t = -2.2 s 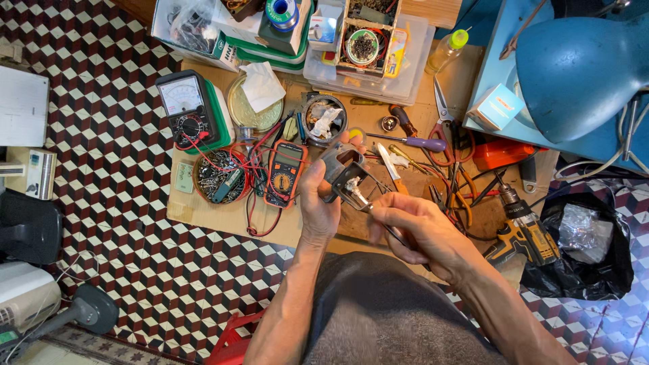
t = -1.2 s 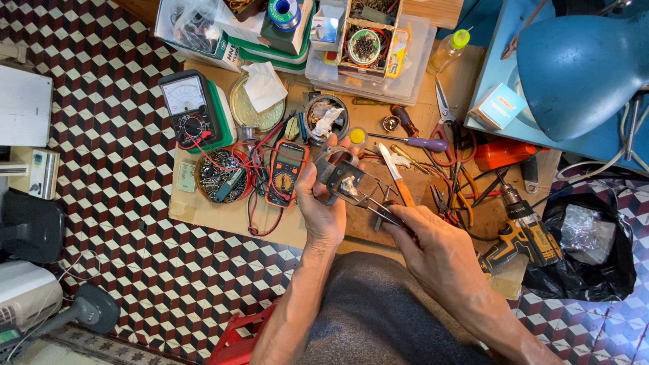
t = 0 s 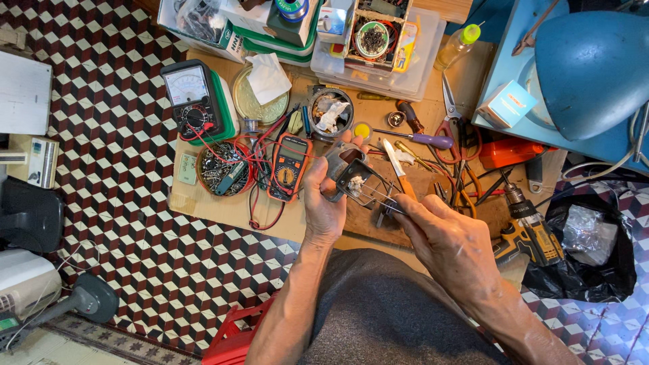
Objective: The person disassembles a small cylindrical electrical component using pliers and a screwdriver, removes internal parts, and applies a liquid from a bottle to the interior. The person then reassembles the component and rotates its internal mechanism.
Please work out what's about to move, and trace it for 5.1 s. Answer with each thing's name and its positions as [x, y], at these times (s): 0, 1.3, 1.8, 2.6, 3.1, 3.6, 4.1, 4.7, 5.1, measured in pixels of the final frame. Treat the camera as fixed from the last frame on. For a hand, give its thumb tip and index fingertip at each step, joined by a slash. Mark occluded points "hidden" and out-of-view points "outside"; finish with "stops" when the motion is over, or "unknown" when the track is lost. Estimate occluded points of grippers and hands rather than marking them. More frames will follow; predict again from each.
metal motor housing with bracket: [348, 170] [351, 170] [352, 169] [353, 169] [355, 176] [362, 178] [366, 175] [350, 174] [371, 164]
metal tweezers: [383, 202] [384, 209] [385, 197] [389, 192] [380, 209] [387, 214] [391, 196] [386, 199] [395, 196]
small white tissue wad: [355, 184] [360, 186] [359, 182] [363, 184] [360, 190] [370, 193] [368, 182] [359, 188] [377, 176]
left hand: [319, 159]/[348, 135] [325, 161]/[352, 131] [323, 160]/[346, 131] [337, 165]/[359, 136] [328, 167]/[355, 136] [338, 166]/[373, 142] [358, 174]/[350, 141] [327, 168]/[350, 140] [344, 149]/[373, 128]
right hand: [399, 221]/[399, 197] [386, 221]/[383, 220] [395, 219]/[398, 192] [414, 214]/[408, 186] [389, 217]/[384, 233] [396, 218]/[386, 236] [390, 205]/[403, 211] [404, 226]/[396, 192] [399, 202]/[392, 215]

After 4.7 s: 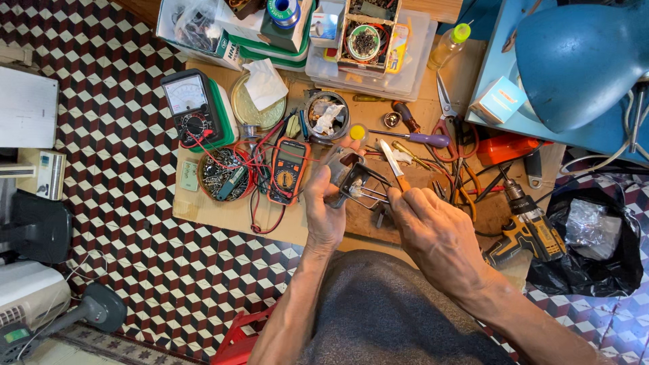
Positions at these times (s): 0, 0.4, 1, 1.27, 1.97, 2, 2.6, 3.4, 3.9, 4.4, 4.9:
metal motor housing with bracket: [347, 173] [367, 163] [358, 137] [362, 148] [384, 157] [384, 157] [373, 145] [363, 151] [388, 151] [425, 153] [436, 149]
metal tweezers: [382, 198] [392, 194] [419, 197] [423, 195] [410, 183] [410, 183] [420, 181] [418, 191] [435, 197] [453, 205] [456, 202]
small white tissue wad: [356, 188] [374, 175] [406, 176] [410, 176] [392, 167] [392, 167] [407, 161] [410, 172] [429, 177] [447, 182] [450, 180]
left hand: [323, 169]/[345, 140] [340, 149]/[368, 128] [332, 119]/[356, 103] [338, 129]/[366, 115] [364, 136]/[392, 126] [364, 136]/[393, 126] [352, 127]/[379, 116] [343, 138]/[375, 124] [366, 134]/[401, 128] [413, 126]/[447, 139] [428, 113]/[456, 134]
right hand: [402, 223]/[392, 190] [396, 200]/[391, 214] [424, 206]/[412, 214] [428, 206]/[417, 209] [411, 197]/[420, 183] [410, 197]/[419, 184] [421, 191]/[421, 183] [422, 203]/[414, 201] [437, 208]/[429, 205] [454, 213]/[446, 210] [458, 210]/[450, 208]

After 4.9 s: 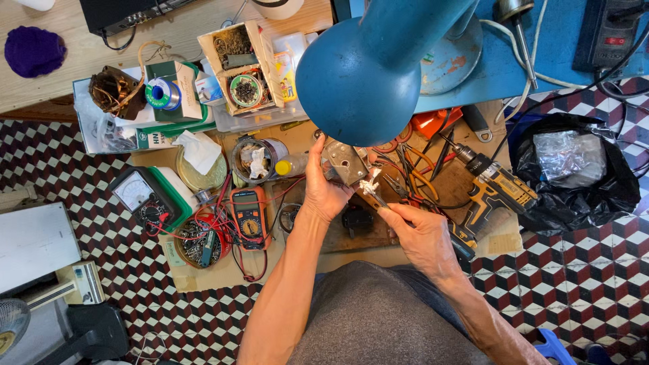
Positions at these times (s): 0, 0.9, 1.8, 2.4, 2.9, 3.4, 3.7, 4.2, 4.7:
metal motor housing with bracket: [344, 162] [294, 196] [190, 280] [169, 255] [165, 253] [166, 234] [197, 225] [268, 216] [295, 183]
metal tweezers: [382, 204] [376, 208] [210, 211] hidden hidden [203, 184] [224, 251] [330, 241] [388, 239]
left hand: [320, 134]/[357, 140] [267, 182]/[289, 175] [167, 283]/[183, 261] [147, 253]/[165, 234] [144, 249]/[161, 230] [141, 226]/[162, 207] [165, 219]/[189, 195] [234, 212]/[261, 183] [264, 177]/[295, 153]
right hand: [384, 213]/[382, 210] [375, 218]/[375, 213] [212, 218]/[220, 213] [223, 183]/[236, 176] [225, 177]/[234, 170] [197, 197]/[217, 192] [226, 271]/[231, 250] [332, 259]/[335, 232] [384, 218]/[368, 209]

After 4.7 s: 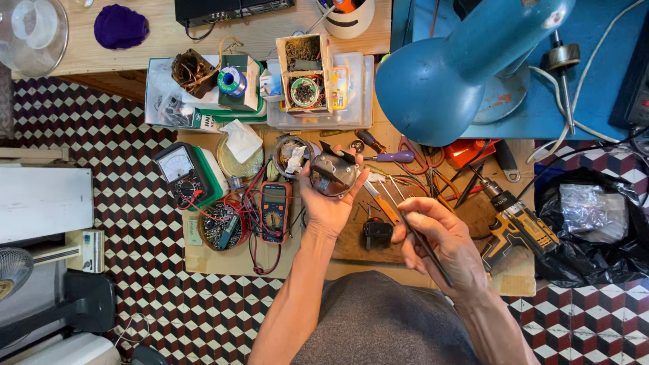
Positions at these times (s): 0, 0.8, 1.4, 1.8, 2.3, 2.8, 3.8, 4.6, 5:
metal motor housing with bracket: [334, 172] [357, 177] [350, 182] [349, 183] [350, 183] [347, 185] [337, 185] stops
metal tweezers: [417, 234] [428, 207] [388, 191] [384, 191] [380, 194] [373, 191] stops
left hand: [307, 161]/[338, 145] [338, 169]/[352, 147] [335, 174]/[345, 154] [333, 175]/[344, 156] [333, 180]/[339, 159] [332, 181]/[337, 159] [321, 182]/[328, 159] stops
right hand: [416, 213]/[401, 204] [397, 197]/[405, 188] [367, 189]/[374, 179] [363, 188]/[370, 179] [361, 189]/[367, 181] [357, 187]/[364, 180] [352, 188]/[360, 181] stops

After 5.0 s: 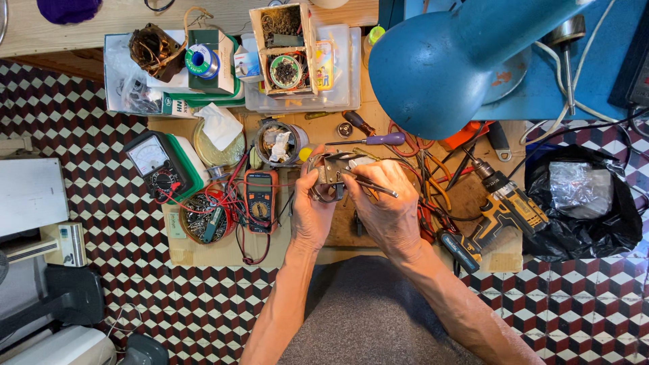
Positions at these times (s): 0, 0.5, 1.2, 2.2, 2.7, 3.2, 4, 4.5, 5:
metal tweezers: [369, 184] [367, 183] [371, 183] [373, 192] [369, 190] [375, 187] [374, 188] [385, 186] [379, 185]
left hand: [312, 171]/[322, 146] [313, 173]/[324, 147] [311, 171]/[323, 146] [308, 171]/[322, 149] [307, 168]/[325, 145] [317, 158]/[337, 139] stops
right hand: [347, 179]/[356, 171] [349, 178]/[355, 170] [348, 176]/[356, 169] [349, 196]/[354, 183] [347, 195]/[350, 181] [352, 190]/[356, 176] [354, 189]/[356, 177] stops

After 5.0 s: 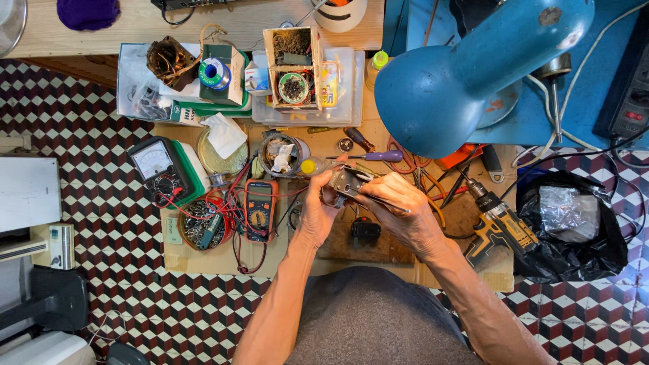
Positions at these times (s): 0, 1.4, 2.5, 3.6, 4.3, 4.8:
metal motor housing with bracket: [343, 185] [343, 187] [342, 186] [345, 185] [340, 186] [317, 204]
metal tweezers: [381, 200] [385, 201] [386, 191] [391, 188] [425, 188] [444, 206]
left hand: [325, 171]/[345, 155] [325, 173]/[345, 157] [322, 172]/[343, 155] [323, 173]/[340, 153] [318, 175]/[334, 155] [294, 193]/[315, 173]
right hand: [360, 202]/[364, 190] [360, 203]/[366, 192] [364, 192]/[368, 185] [368, 184]/[371, 180] [404, 183]/[401, 181] [441, 196]/[434, 199]

